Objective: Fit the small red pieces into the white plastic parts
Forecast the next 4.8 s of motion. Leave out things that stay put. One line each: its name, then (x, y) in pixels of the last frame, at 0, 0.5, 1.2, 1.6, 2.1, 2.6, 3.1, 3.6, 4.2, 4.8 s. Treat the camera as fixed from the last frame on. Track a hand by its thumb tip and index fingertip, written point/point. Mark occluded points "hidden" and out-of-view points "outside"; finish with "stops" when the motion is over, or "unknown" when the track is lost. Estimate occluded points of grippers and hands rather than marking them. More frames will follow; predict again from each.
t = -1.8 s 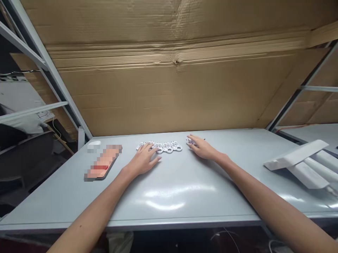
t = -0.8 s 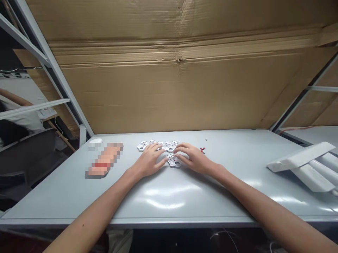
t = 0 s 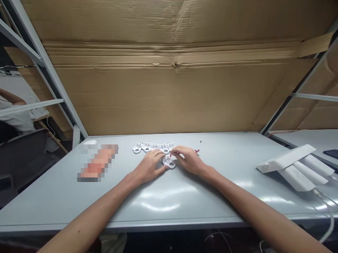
white plastic ring part: (169, 162) (169, 162) (169, 163) (169, 163) (168, 163) (172, 162) (184, 145) (180, 144) (180, 145) (185, 145)
small red piece: (171, 155) (182, 144) hidden hidden hidden hidden hidden hidden hidden hidden
left hand: (169, 167)/(168, 159) (168, 166)/(168, 158) (167, 168)/(168, 157) (166, 167)/(167, 157) (165, 167)/(166, 159) (161, 162)/(162, 154) (153, 158)/(149, 149) (153, 159)/(150, 152) (158, 160)/(156, 150) (161, 157)/(161, 149)
right hand: (173, 154)/(170, 157) (185, 148)/(183, 142) (187, 142)/(184, 140) (192, 145)/(192, 148) (191, 146)/(188, 147) (172, 168)/(165, 157) (183, 146)/(180, 142) (177, 152)/(175, 149) (169, 167)/(164, 153) (169, 163)/(167, 151)

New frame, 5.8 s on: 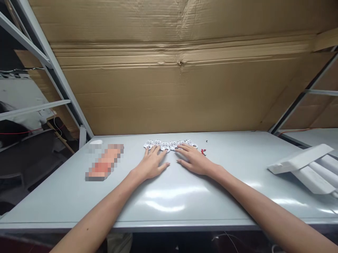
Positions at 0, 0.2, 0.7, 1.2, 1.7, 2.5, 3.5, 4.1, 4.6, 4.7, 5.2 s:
white plastic ring part: (148, 144) (149, 145) (149, 145) (149, 145) (149, 144) (149, 151) (169, 164) (172, 165) (178, 159) stops
left hand: (169, 163)/(168, 151) (169, 163)/(170, 156) (172, 168)/(172, 162) (172, 171)/(172, 162) (156, 151)/(153, 152) (152, 156)/(150, 154) (171, 173)/(172, 157) (175, 174)/(173, 160) (180, 167)/(178, 154) (181, 167)/(179, 154) (179, 168)/(176, 155)
right hand: (177, 161)/(173, 152) (178, 167)/(171, 160) (178, 175)/(173, 161) (178, 175)/(173, 160) (179, 173)/(175, 163) (199, 153)/(199, 156) (186, 147)/(184, 147) (186, 151)/(184, 147) (187, 154)/(183, 147) (186, 154)/(182, 146) (182, 147)/(180, 142)

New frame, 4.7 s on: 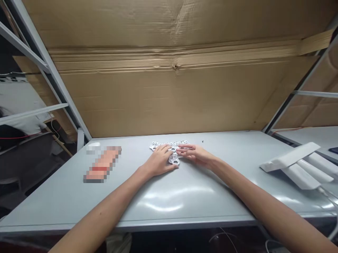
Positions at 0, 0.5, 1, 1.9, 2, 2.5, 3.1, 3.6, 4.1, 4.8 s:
white plastic ring part: (174, 160) (173, 161) (173, 162) (169, 161) (170, 161) (169, 161) (168, 162) (168, 162) (154, 151) (147, 147)
small red piece: (178, 147) (177, 144) (179, 145) (175, 151) (175, 151) (174, 154) hidden hidden hidden hidden
left hand: (177, 167)/(176, 155) (176, 169)/(173, 156) (176, 170)/(173, 158) (173, 168)/(170, 156) (173, 168)/(171, 157) (174, 168)/(171, 157) (174, 169)/(170, 158) (175, 169)/(171, 157) (161, 154)/(155, 148) (149, 149)/(147, 142)
right hand: (182, 154)/(178, 147) (179, 148)/(176, 143) (180, 145)/(178, 146) (174, 151)/(174, 153) (174, 151)/(174, 154) (175, 154)/(174, 155) (174, 159)/(172, 160) (174, 162)/(169, 164) (174, 160)/(171, 161) (176, 167)/(173, 161)

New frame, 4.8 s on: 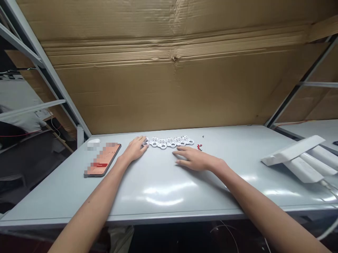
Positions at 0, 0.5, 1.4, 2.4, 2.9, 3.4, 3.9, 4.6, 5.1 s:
white plastic ring part: (154, 142) (156, 142) (171, 156) stops
small red piece: hidden hidden (199, 148) (190, 134) (180, 139) (179, 140) (177, 141) hidden hidden
left hand: (148, 145)/(147, 138) (156, 146)/(158, 139) (173, 163)/(176, 152) (160, 150)/(155, 150) (173, 160)/(171, 149) (172, 165)/(170, 154) (174, 166)/(171, 156) (171, 161)/(172, 154) (172, 164)/(173, 153)
right hand: (175, 162)/(172, 156) (175, 163)/(172, 157) (200, 148)/(199, 149) (190, 135)/(189, 138) (181, 139)/(181, 138) (180, 139)/(177, 141) (180, 140)/(177, 140) (175, 156)/(172, 158) (178, 159)/(174, 162)

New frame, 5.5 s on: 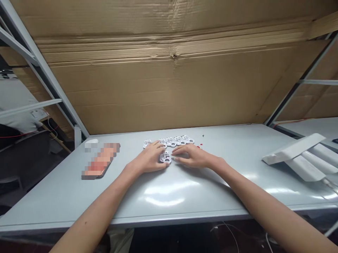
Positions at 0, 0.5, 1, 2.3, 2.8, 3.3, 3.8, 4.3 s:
white plastic ring part: (165, 157) (156, 153) (152, 151) (153, 143) stops
white plastic ring part: (163, 142) (163, 142) (163, 142) (163, 142) (163, 144) (167, 154) (168, 155) (169, 156)
small red piece: hidden hidden hidden (197, 146) (193, 142) (188, 137) (176, 145) (172, 149)
left hand: (169, 163)/(167, 156) (159, 158)/(157, 150) (156, 156)/(152, 152) (155, 147)/(153, 139) (163, 153)/(164, 145) (171, 161)/(169, 162) (170, 159)/(168, 153) (172, 163)/(170, 152)
right hand: (176, 160)/(170, 161) (176, 158)/(172, 159) (177, 156)/(173, 159) (200, 146)/(199, 148) (200, 141)/(198, 143) (188, 139)/(187, 140) (176, 146)/(173, 147) (175, 153)/(168, 153)

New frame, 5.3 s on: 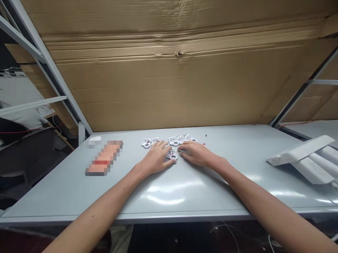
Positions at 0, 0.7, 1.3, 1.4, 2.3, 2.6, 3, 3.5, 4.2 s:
white plastic ring part: (172, 155) (164, 147) (164, 143) (164, 143) (163, 140) stops
white plastic ring part: (173, 141) (173, 141) (173, 141) (173, 141) (171, 153) (173, 155) stops
left hand: (175, 161)/(172, 150) (166, 151)/(165, 142) (165, 147)/(165, 139) (165, 147)/(164, 139) (173, 161)/(173, 152) (175, 163)/(174, 151) stops
right hand: (181, 153)/(177, 152) (179, 156)/(177, 154) (179, 155)/(176, 153) (177, 153)/(174, 149) (178, 160)/(174, 162) (192, 139)/(188, 140) (201, 147)/(201, 149) (196, 143)/(195, 146) (201, 148)/(201, 150)

